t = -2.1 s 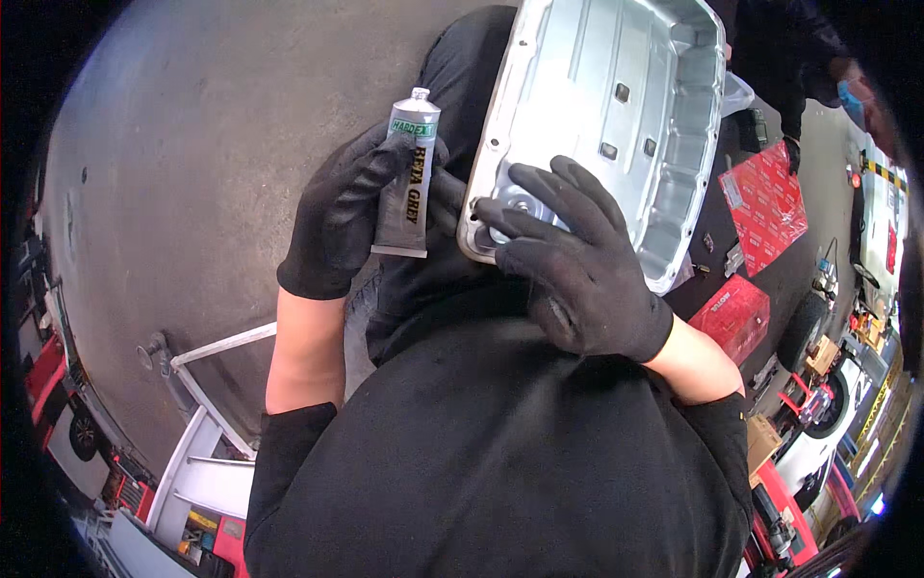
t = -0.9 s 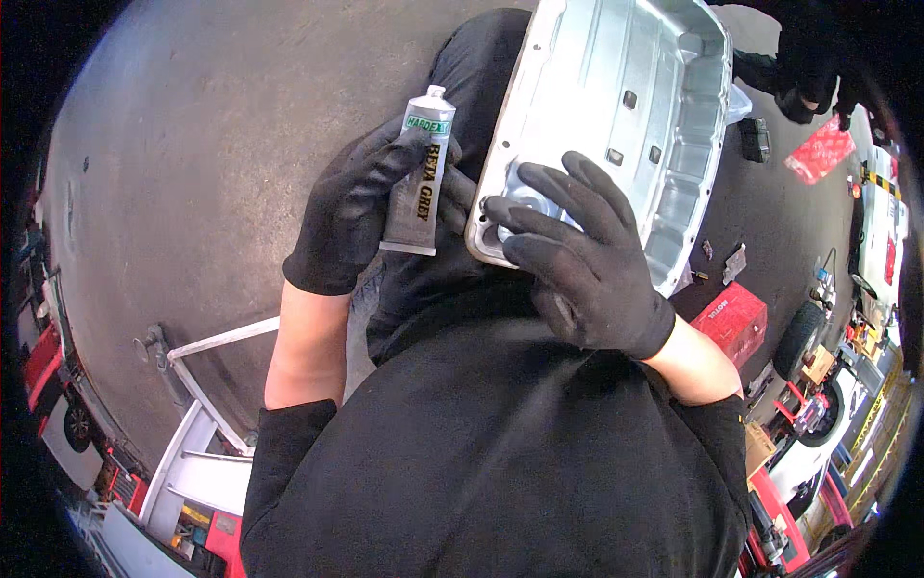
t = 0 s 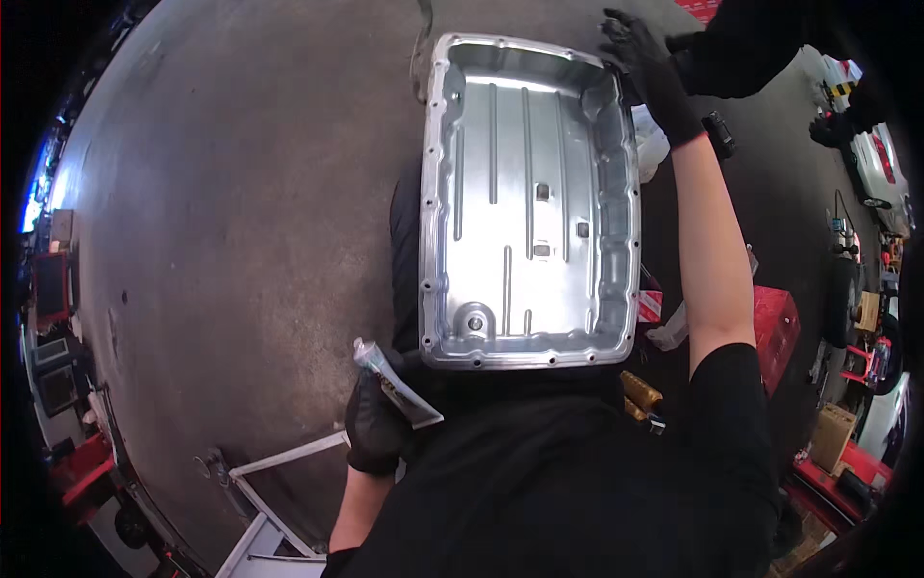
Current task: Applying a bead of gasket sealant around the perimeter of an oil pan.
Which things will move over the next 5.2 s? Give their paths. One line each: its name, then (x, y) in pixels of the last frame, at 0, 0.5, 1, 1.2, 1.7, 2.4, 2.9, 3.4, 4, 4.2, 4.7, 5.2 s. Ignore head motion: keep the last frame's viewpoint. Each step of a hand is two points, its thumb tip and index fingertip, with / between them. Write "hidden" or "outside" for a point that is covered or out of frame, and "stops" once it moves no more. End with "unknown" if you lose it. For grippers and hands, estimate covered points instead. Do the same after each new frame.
silver metal oil pan: (528, 205) (517, 202) (515, 226) (523, 229) (481, 238) (441, 247) (441, 247) (409, 249) (417, 247) (410, 250) stops
grey gasket sealant tube: (396, 384) (370, 367) (307, 254) (312, 248) (325, 295) (355, 299) (358, 301) (339, 305) stops
left hand: (368, 377)/(395, 357) (334, 362)/(362, 340) (272, 232)/(298, 220) (279, 225)/(312, 219) (332, 294)/(334, 285) (368, 310)/(356, 284) (364, 310)/(361, 280) (323, 305)/(334, 267) (334, 306)/(340, 272) (329, 308)/(337, 271) stops
right hand: (624, 39)/(618, 18) (599, 35)/(584, 11) (694, 139)/(681, 115) (703, 156)/(694, 134) (563, 191)/(538, 152) (409, 296)/(370, 233) (414, 304)/(372, 260) (420, 275)/(375, 237) (418, 282)/(372, 251) (422, 285)/(368, 258) (426, 292)/(374, 268) (422, 289)/(372, 275)

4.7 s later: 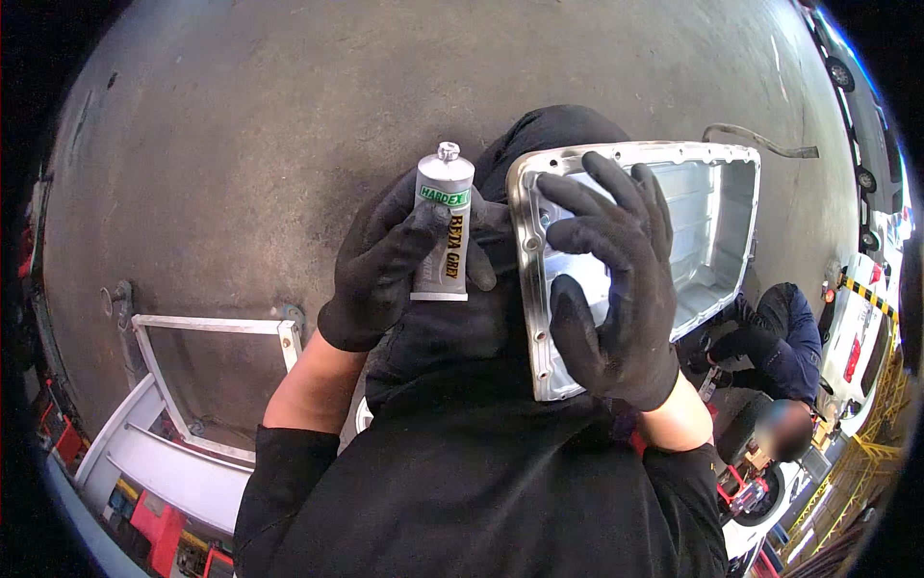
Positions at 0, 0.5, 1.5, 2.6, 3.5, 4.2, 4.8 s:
grey gasket sealant tube: (442, 224) (442, 224) (441, 222) (465, 230) (453, 240) (437, 227) (437, 227)
left hand: (424, 209)/(459, 184) (424, 213)/(459, 176) (416, 211)/(450, 172) (474, 257)/(478, 201) (459, 244)/(467, 194) (434, 222)/(446, 177) (434, 221)/(443, 176)
right hand: (579, 283)/(560, 226) (567, 271)/(542, 227) (580, 302)/(551, 274) (605, 289)/(586, 248) (602, 263)/(593, 212) (561, 285)/(546, 243) (581, 274)/(546, 239)

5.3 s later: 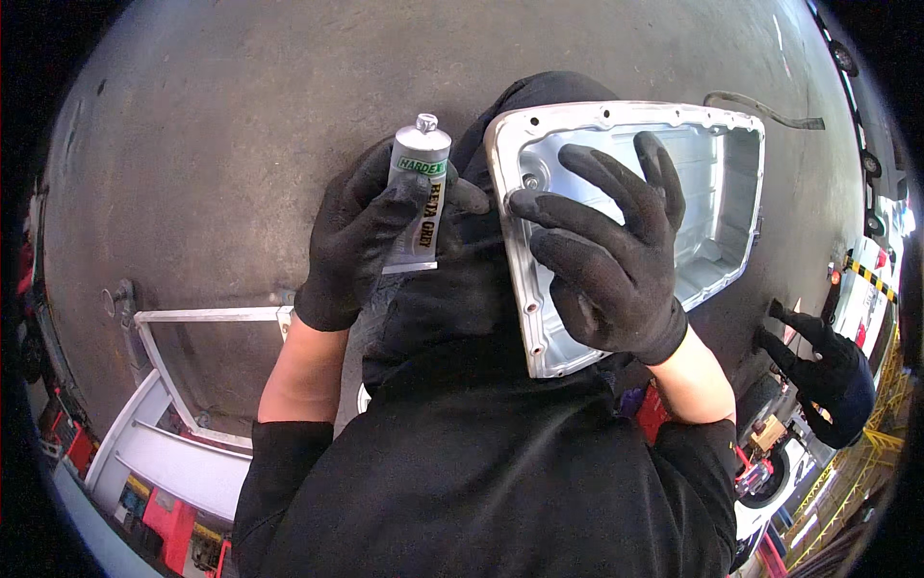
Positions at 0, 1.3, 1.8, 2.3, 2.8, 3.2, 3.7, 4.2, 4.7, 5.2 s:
silver metal oil pan: (632, 224) (638, 231) (637, 233) (630, 233) (629, 228) (658, 245) (664, 200) (652, 196) (647, 200) (645, 196)
grey gasket sealant tube: (416, 197) (462, 225) (435, 233) (434, 237) (440, 252) (439, 224) (435, 182) (436, 185) (433, 186) (440, 190)
left hand: (413, 189)/(431, 145) (469, 254)/(467, 195) (417, 211)/(431, 180) (405, 213)/(438, 186) (419, 223)/(452, 205) (386, 185)/(449, 176) (361, 142)/(417, 126) (389, 161)/(437, 133) (376, 167)/(446, 137) (391, 171)/(441, 141)
right hand: (547, 271)/(533, 243) (574, 260)/(568, 200) (589, 239)/(553, 185) (593, 238)/(555, 211) (599, 231)/(556, 209) (646, 216)/(623, 180) (645, 175)/(604, 121) (625, 204)/(589, 158) (628, 233)/(590, 202) (625, 188)/(587, 147)

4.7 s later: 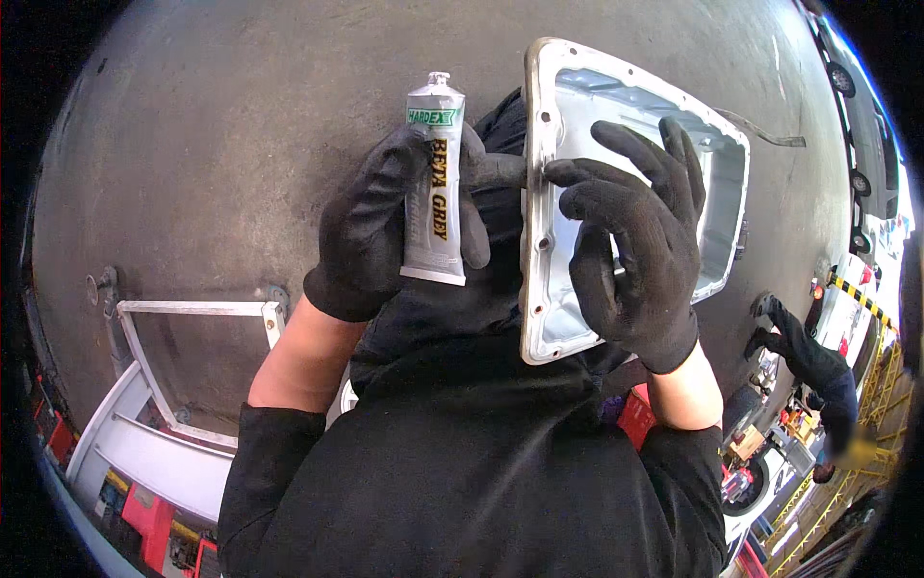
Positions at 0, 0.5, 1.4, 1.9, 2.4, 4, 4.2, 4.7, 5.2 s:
left hand: (379, 159)/(449, 135) (392, 165)/(441, 140) (411, 189)/(433, 150) (418, 203)/(440, 149) (429, 200)/(440, 146) (411, 169)/(451, 149) (403, 167)/(448, 146) (388, 169)/(441, 145) (392, 172)/(441, 147)
right hand: (614, 234)/(581, 203) (614, 191)/(580, 151) (613, 167)/(564, 121) (615, 155)/(570, 116) (623, 147)/(577, 115) (628, 187)/(600, 139) (624, 200)/(608, 149) (612, 221)/(578, 175) (613, 197)/(582, 149)

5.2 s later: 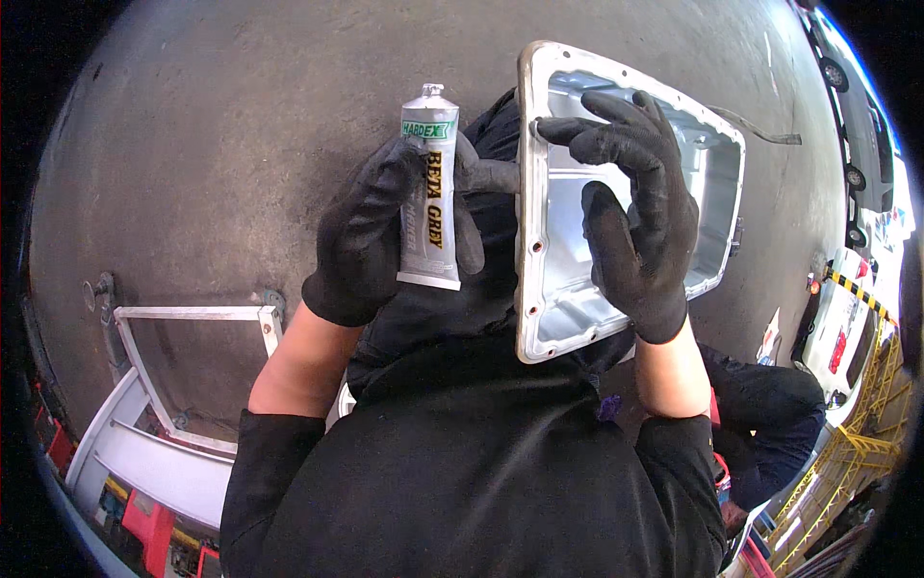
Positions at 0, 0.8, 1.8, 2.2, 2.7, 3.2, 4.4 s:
silver metal oil pan: (630, 198) (629, 199) (627, 196) (658, 155) (676, 160) (676, 160) (631, 153)
grey gasket sealant tube: (429, 189) (429, 186) (424, 168) (429, 64) (481, 135) (489, 144) (451, 231)
left hand: (387, 171)/(435, 146) (381, 147)/(455, 141) (382, 124)/(446, 123) (402, 6)/(461, 31) (509, 153)/(480, 126) (511, 162)/(485, 137) (472, 269)/(475, 200)
right hand: (607, 193)/(575, 145) (607, 219)/(579, 169) (622, 268)/(606, 247) (601, 206)/(593, 157) (639, 188)/(624, 116) (652, 203)/(602, 116) (595, 123)/(576, 58)

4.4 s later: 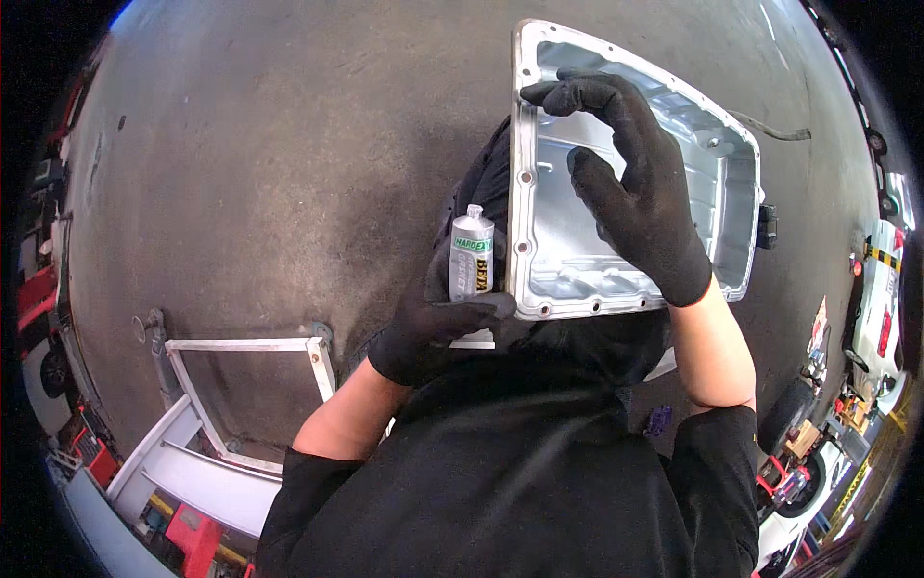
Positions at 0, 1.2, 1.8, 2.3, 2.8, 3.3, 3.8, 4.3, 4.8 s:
right hand: (584, 162)/(554, 101) (597, 198)/(548, 163) (593, 211)/(548, 184) (609, 209)/(568, 193) (611, 202)/(575, 194) (613, 218)/(574, 209) (605, 215)/(569, 180) (592, 267)/(548, 230) (600, 239)/(556, 205)

